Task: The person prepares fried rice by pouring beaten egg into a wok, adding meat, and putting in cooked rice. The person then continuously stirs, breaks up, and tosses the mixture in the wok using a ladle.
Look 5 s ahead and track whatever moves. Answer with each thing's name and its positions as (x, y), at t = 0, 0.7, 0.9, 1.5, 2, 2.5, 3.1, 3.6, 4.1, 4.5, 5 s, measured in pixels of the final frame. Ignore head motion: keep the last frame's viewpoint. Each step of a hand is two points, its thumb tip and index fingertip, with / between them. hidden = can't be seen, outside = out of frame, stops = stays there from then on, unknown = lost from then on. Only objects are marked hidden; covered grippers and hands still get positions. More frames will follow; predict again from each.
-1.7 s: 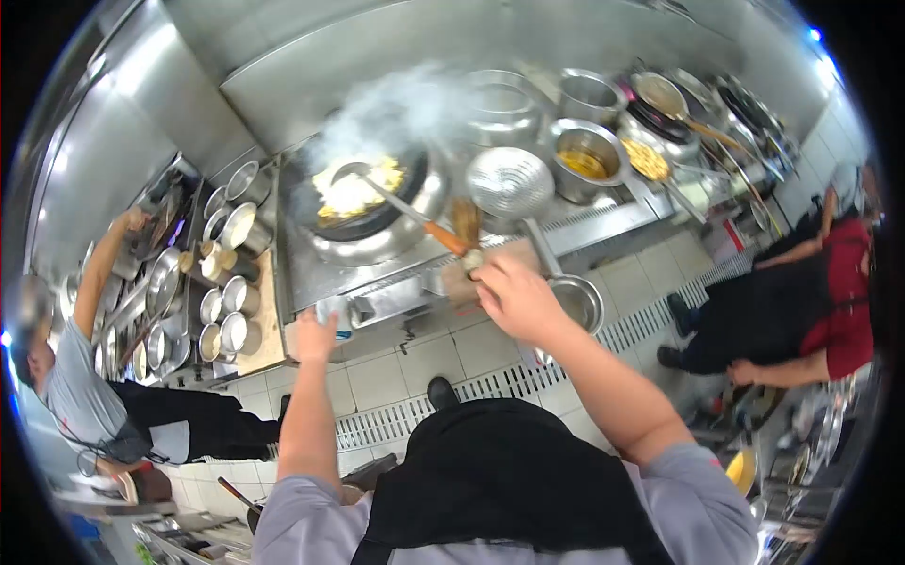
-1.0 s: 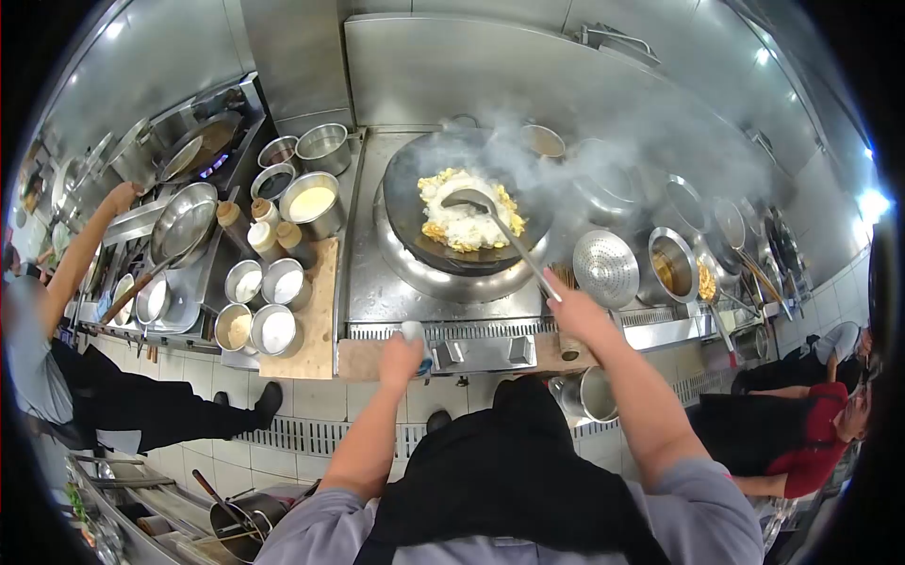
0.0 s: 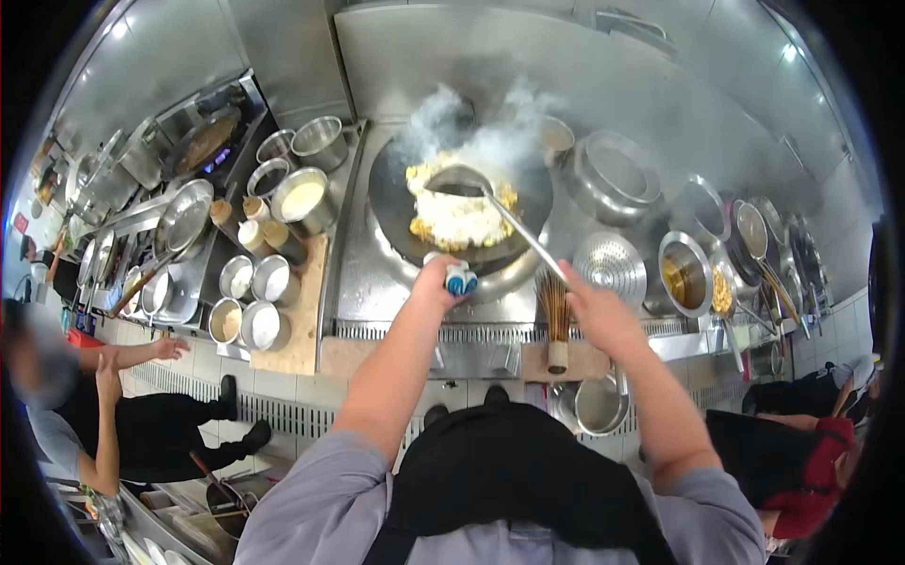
black wok with egg fried rice: (461, 198) (455, 222) (457, 219) (457, 199) (458, 200) (451, 240) (456, 233) (450, 226) (454, 196) stops
long steel ladle with wooden handle: (526, 237) (527, 272) (516, 262) (495, 251) (512, 240) (505, 264) (525, 272) (509, 259) (494, 242) (512, 224) (478, 207)
folded white and blue cloth: (455, 275) (456, 317) (450, 305) (449, 280) (448, 280) (435, 360) (442, 354) (433, 349) (436, 308) (419, 320) (439, 285)
left hand: (455, 256)/(457, 260) (456, 290)/(454, 291) (451, 289)/(449, 289) (449, 256)/(447, 259) (449, 264)/(450, 264) (440, 328)/(442, 325) (445, 327)/(446, 319) (441, 319)/(442, 313) (436, 269)/(445, 281) (414, 286)/(430, 298) (434, 251)/(445, 265)
right hand: (574, 298)/(567, 262) (602, 332)/(589, 292) (569, 317)/(556, 284) (536, 296)/(533, 260) (575, 321)/(568, 276) (560, 334)/(554, 295) (581, 339)/(571, 299) (562, 333)/(557, 293) (534, 299)/(530, 260) (531, 273)/(529, 244) (490, 237)/(492, 213)

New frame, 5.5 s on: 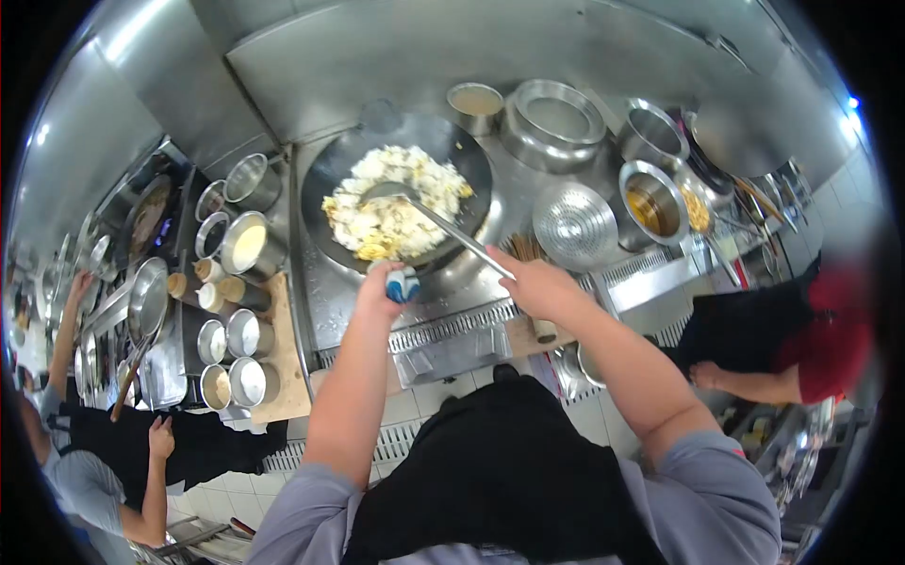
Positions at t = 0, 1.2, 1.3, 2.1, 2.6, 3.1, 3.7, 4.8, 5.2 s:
black wok with egg fried rice: (397, 194) (397, 215) (403, 208) (406, 191) (411, 196) (411, 196) (411, 196) (411, 196) (420, 221)
long steel ladle with wooden handle: (455, 233) (538, 273) (561, 294) (523, 266) (572, 296) (572, 296) (572, 296) (549, 267) (553, 289)
folded white and blue cloth: (400, 282) (398, 350) (397, 316) (395, 281) (367, 357) (394, 354) (422, 382) (389, 292) (407, 308)
left hand: (395, 252)/(398, 256) (403, 311)/(409, 308) (398, 295)/(401, 296) (392, 254)/(395, 261) (364, 323)/(390, 330) (379, 331)/(411, 316) (402, 352)/(442, 358) (384, 255)/(400, 269) (406, 277)/(410, 283)
right hand: (504, 276)/(492, 240) (567, 315)/(540, 274) (590, 316)/(558, 280) (542, 301)/(524, 260) (531, 406)/(531, 370) (505, 395)/(514, 378) unknown

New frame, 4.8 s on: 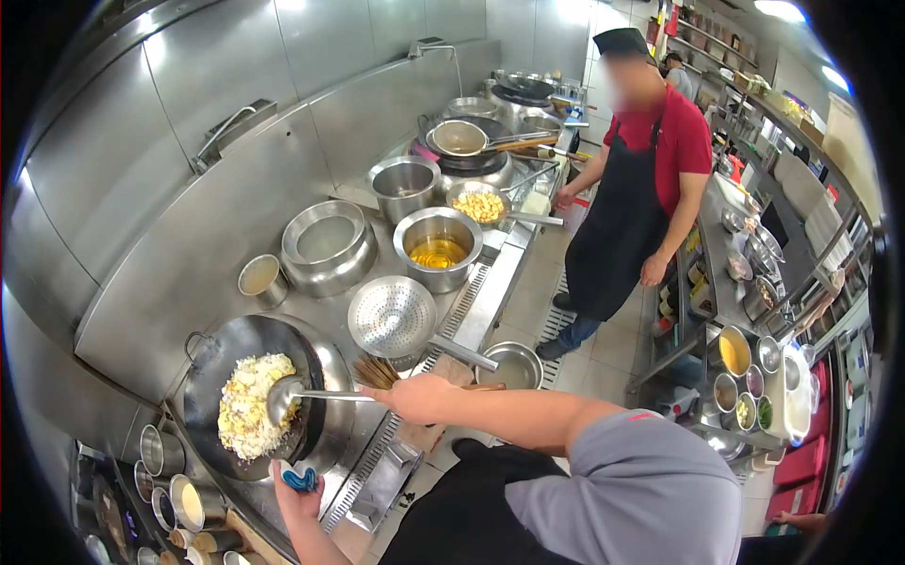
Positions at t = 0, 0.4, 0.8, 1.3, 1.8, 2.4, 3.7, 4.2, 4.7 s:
black wok with egg fried rice: (253, 395) (266, 419) (255, 433) (264, 435) (238, 417) (238, 417) (238, 417) (244, 427) (257, 440)
long steel ladle with wooden handle: (348, 395) (346, 418) (301, 425) (299, 430) (246, 419) (262, 443) (254, 401) (287, 420) (280, 433)
folded white and blue cloth: (297, 477) (311, 482) (330, 493) (345, 499) (318, 514) (323, 529) (300, 464) (314, 475) (336, 500)
left hand: (271, 455)/(291, 455) (292, 462)/(297, 464) (319, 483)/(321, 482) (323, 485)/(323, 480) (291, 493)/(307, 496) (298, 513)/(310, 510) (275, 452)/(293, 449) (297, 464)/(299, 459) (322, 490)/(323, 486)
right hand: (400, 401)/(370, 384) (390, 407)/(362, 398) (374, 410)/(341, 393) (359, 423)/(335, 404) (323, 445)/(291, 401) (307, 438)/(285, 414) (293, 401)/(277, 375) (364, 404)/(327, 393) (358, 414)/(323, 400)

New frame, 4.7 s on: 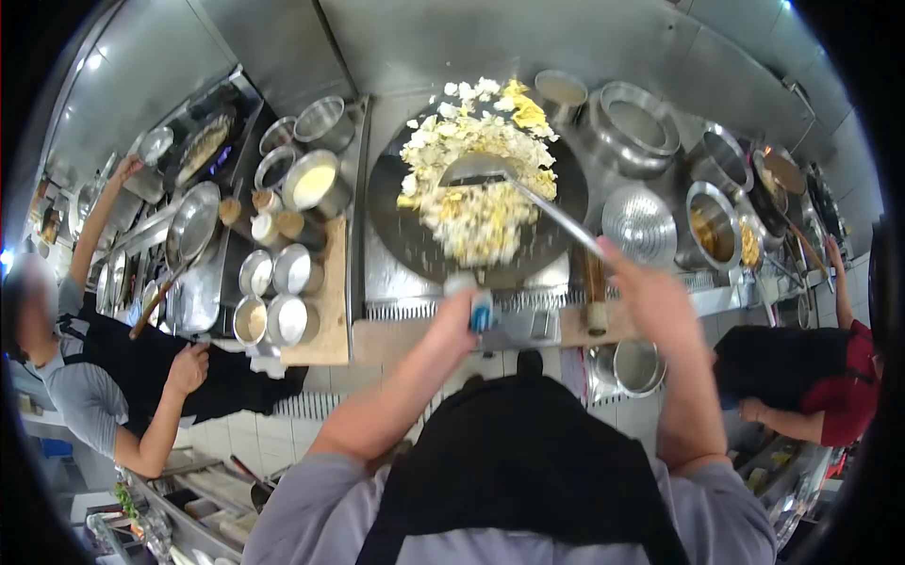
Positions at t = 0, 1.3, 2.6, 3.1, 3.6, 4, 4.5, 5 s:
black wok with egg fried rice: (477, 195) (474, 193) (469, 155) (469, 155) (469, 155) (469, 155) (466, 163) (470, 181)
long steel ladle with wooden handle: (559, 219) (540, 230) (497, 88) (501, 98) (573, 86) (546, 103) (536, 111) (514, 110)
folded white and blue cloth: (475, 305) (469, 317) (445, 346) (438, 353) (470, 265) (486, 254) (484, 245) (483, 295)
left hand: (475, 287)/(479, 284) (470, 282)/(472, 278) (441, 322)/(452, 320) (433, 327)/(443, 325) (450, 230)/(478, 249) (477, 227)/(491, 239) (479, 219)/(488, 231) (479, 282)/(489, 285)
right hand: (620, 278)/(608, 237) (574, 301)/(571, 266) (470, 19)/(496, 30) (503, 23)/(516, 39) (568, 16)/(581, 33) (574, 38)/(583, 52) (522, 19)/(531, 27) (514, 18)/(526, 26)

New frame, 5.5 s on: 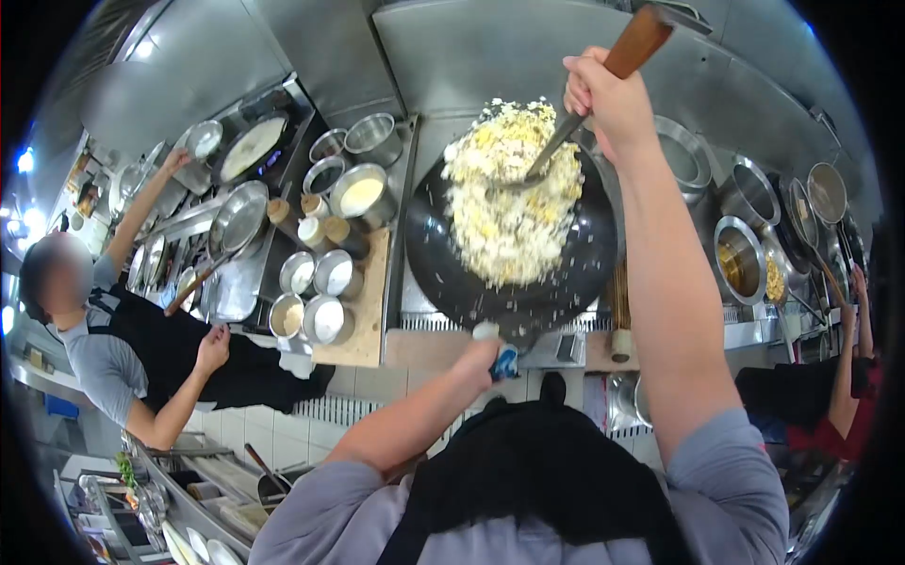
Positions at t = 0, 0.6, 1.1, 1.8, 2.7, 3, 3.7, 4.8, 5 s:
black wok with egg fried rice: (511, 233) (507, 199) (511, 211) (513, 184) (513, 184) (513, 184) (513, 184) (511, 184) (514, 225)
long steel ladle with wooden handle: (566, 130) (546, 160) (552, 130) (563, 131) (522, 124) (523, 124) (611, 138) (554, 141) (568, 136)
folded white and blue cloth: (499, 355) (512, 278) (508, 323) (514, 338) (479, 336) (475, 335) (509, 273) (523, 268) (526, 351)
left hand: (505, 321)/(511, 325) (504, 263)/(514, 271) (503, 300)/(511, 305) (516, 307)/(528, 319) (485, 345)/(464, 327) (485, 338)/(463, 322) (497, 242)/(517, 260) (517, 251)/(525, 256) (518, 306)/(530, 304)
right hand: (568, 60)/(591, 84) (547, 70)/(552, 85) (552, 44)/(560, 61) (564, 62)/(579, 76) (505, 58)/(521, 69) (512, 64)/(527, 74) (630, 68)/(638, 84) (559, 64)/(564, 70) (564, 63)/(569, 70)

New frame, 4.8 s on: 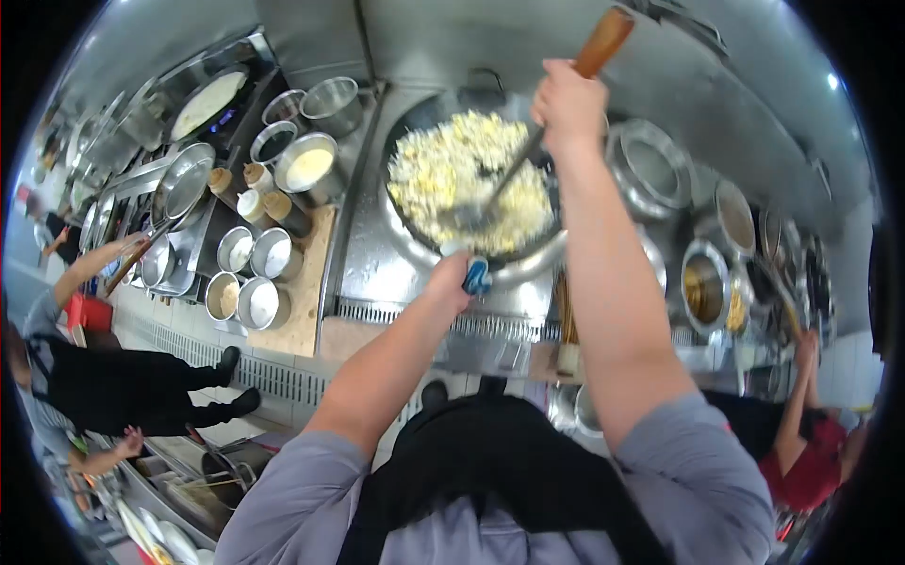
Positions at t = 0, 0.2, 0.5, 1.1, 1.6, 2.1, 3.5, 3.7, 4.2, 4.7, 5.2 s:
black wok with egg fried rice: (472, 177) (468, 230) (467, 228) (461, 212) (460, 205) (471, 190) (478, 175) stops
long steel ladle with wooden handle: (530, 144) (549, 142) (556, 109) (531, 193) (526, 153) (602, 101) (526, 130) (533, 112) (521, 123) (621, 136) (546, 142)
folded white and blue cloth: (472, 271) (464, 369) (450, 366) (456, 300) (454, 315) (455, 286) (441, 322) (429, 350) (464, 317) (468, 278) (471, 277)
left hand: (468, 252)/(476, 258) (460, 319)/(474, 319) (452, 329)/(457, 330) (448, 284)/(459, 291) (448, 295)/(455, 301) (452, 267)/(458, 274) (444, 290)/(456, 301) (430, 320)/(442, 327) (440, 280)/(466, 290) (468, 250)/(476, 268) (469, 247)/(476, 264)
right hand: (556, 55)/(561, 64) (564, 57)/(568, 65) (588, 23)/(595, 39) (543, 99)/(560, 126) (536, 56)/(550, 72) outside (538, 75)/(551, 95) (526, 42)/(547, 61) (516, 52)/(530, 69) (641, 65)/(657, 90) (582, 65)/(588, 86)

